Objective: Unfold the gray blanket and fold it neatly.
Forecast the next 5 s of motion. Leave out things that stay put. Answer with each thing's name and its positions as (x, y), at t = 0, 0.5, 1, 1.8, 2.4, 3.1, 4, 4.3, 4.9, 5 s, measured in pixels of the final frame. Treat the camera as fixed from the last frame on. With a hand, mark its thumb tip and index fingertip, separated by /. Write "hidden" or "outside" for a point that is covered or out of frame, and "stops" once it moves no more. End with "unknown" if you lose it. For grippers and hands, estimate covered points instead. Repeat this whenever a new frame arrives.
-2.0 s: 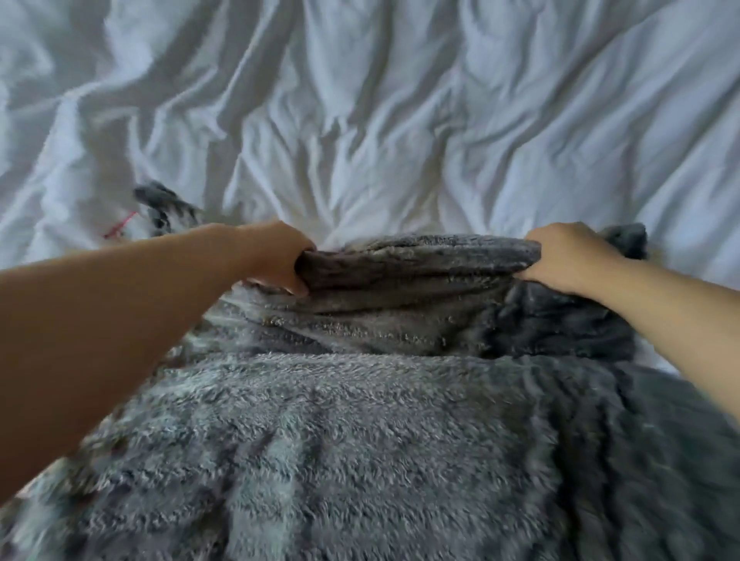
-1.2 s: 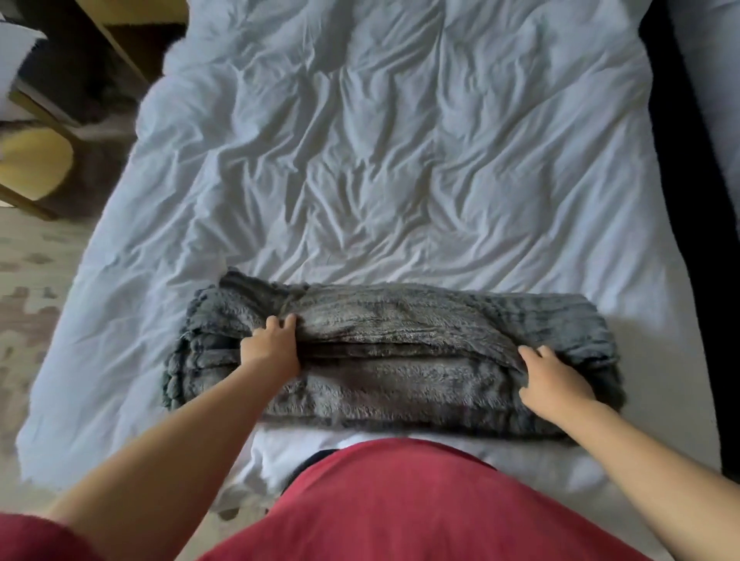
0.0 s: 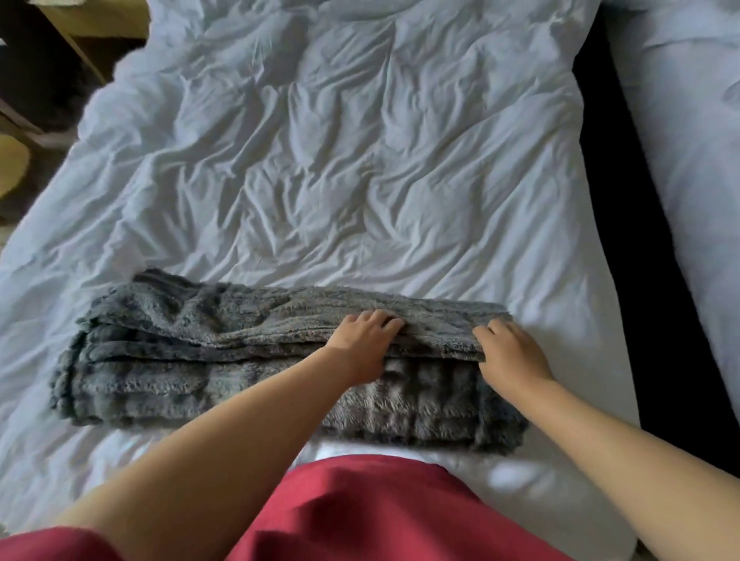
gray ribbed fleece blanket: (295, 353) (294, 358) (300, 365) (288, 363) (225, 354) (229, 354) (231, 365) (240, 360) (231, 361) (225, 349)
left hand: (384, 360)/(400, 311) (399, 387)/(403, 369) (403, 387)/(389, 387) (383, 390)/(359, 341) (259, 362)/(262, 340) (289, 378)/(270, 360) (319, 362)/(280, 339) (321, 358)/(278, 336) (311, 345)/(290, 307) (297, 344)/(277, 310)
right hand: (491, 350)/(480, 335) (494, 395)/(485, 380) (477, 383)/(476, 395) (451, 367)/(452, 368) (264, 324)/(298, 331) (335, 333)/(336, 332) (299, 330)/(307, 329) (318, 319)/(348, 308) (342, 344)/(340, 363) (344, 346)/(333, 362)

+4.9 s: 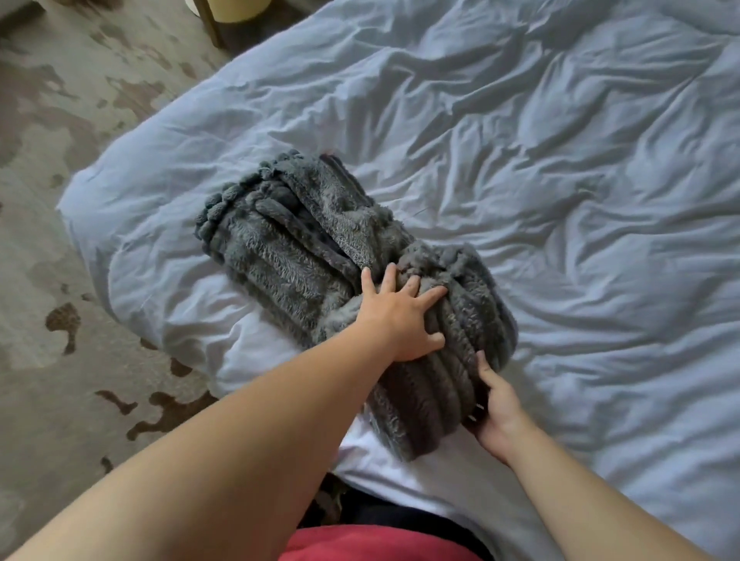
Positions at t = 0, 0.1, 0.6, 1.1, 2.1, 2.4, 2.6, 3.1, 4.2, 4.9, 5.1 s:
gray ribbed fleece blanket: (358, 289) (359, 274) (339, 256) (240, 214) (274, 231) (274, 230) (270, 228) (268, 225) (271, 209) (271, 222) (268, 231)
left hand: (447, 332)/(446, 279) (431, 320)/(427, 272) (332, 255)/(345, 256) (214, 239)/(222, 230) (221, 224)/(214, 226) (229, 230)/(216, 225) (227, 230)/(213, 224) (230, 233)/(215, 226) (196, 213)/(174, 199) (241, 217)/(182, 207) (229, 224)/(176, 194)
right hand: (470, 351)/(451, 365) (470, 353)/(448, 359) (361, 228)/(395, 268) (200, 167)/(262, 169) (250, 185)/(250, 172) (258, 189)/(257, 179) (256, 187)/(258, 178) (252, 184)/(260, 182) (267, 140)/(276, 104) (297, 179)/(314, 218) (294, 196)/(321, 245)

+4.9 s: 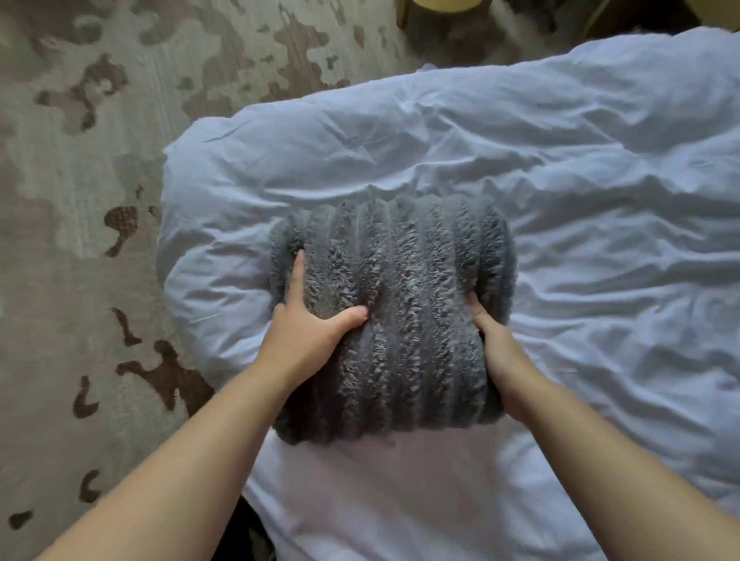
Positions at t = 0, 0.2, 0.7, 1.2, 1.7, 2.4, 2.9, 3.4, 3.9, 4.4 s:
gray ribbed fleece blanket: (395, 318) (387, 333) (382, 329) (376, 320) (381, 311) (392, 307) (390, 290) (391, 301) (392, 309) (394, 313)
left hand: (368, 307)/(300, 242) (347, 304)/(303, 228) (387, 285)/(380, 246) (374, 294)/(360, 250) (382, 288)/(366, 256) (358, 217)/(335, 190) (364, 243)/(342, 220) (366, 239)/(342, 222) (365, 214)/(344, 193) (319, 269)/(278, 243)
right hand: (461, 291)/(439, 319) (454, 324)/(430, 358) (403, 285)/(428, 229) (391, 300)/(414, 257) (396, 290)/(416, 263) (428, 225)/(441, 199) (420, 250)/(436, 228) (422, 245)/(436, 230) (441, 223)/(451, 202) (473, 304)/(506, 279)

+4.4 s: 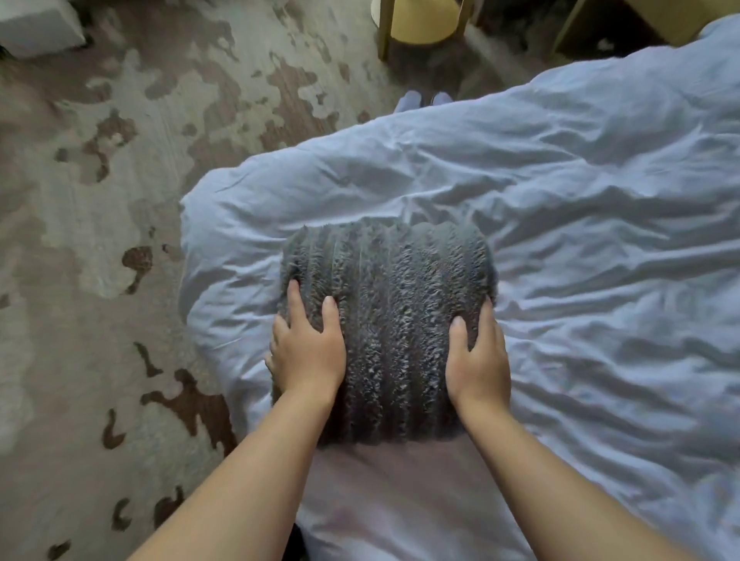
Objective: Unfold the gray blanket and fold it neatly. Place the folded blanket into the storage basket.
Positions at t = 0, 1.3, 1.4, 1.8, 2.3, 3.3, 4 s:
gray ribbed fleece blanket: (391, 330) (391, 330) (389, 328) (388, 329) (379, 334) outside outside
left hand: (324, 297)/(288, 278) (337, 291)/(298, 290) (340, 289)/(324, 300) (339, 290)/(329, 307) (322, 288)/(327, 294) outside outside
right hand: (458, 316)/(486, 292) (445, 307)/(460, 304) (446, 304)/(435, 313) (448, 311)/(427, 325) (445, 310)/(418, 326) outside outside

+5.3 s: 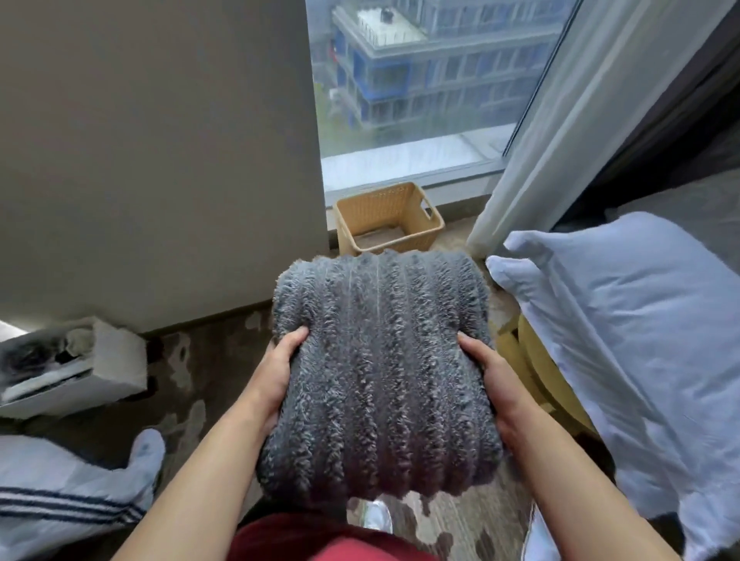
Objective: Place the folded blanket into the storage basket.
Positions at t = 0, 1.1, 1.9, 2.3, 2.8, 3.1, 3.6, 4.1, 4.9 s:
gray ribbed fleece blanket: (382, 376) (420, 171) (388, 234) (385, 242) (385, 227) (383, 232) (382, 237) (382, 232) (381, 242)
left hand: (309, 330)/(325, 333) (387, 152)/(384, 172) (363, 227)/(358, 239) (359, 237)/(353, 243) (366, 226)/(352, 239) (375, 222)/(365, 245) (375, 230)/(361, 252) (387, 246)/(366, 222) (387, 252)/(364, 228)
right hand: (452, 338)/(441, 337) (444, 149)/(437, 165) (404, 225)/(399, 228) (399, 231)/(396, 239) (404, 219)/(418, 224) (390, 226)/(407, 236) (388, 235)/(406, 243) (393, 242)/(386, 213) (390, 251)/(386, 225)

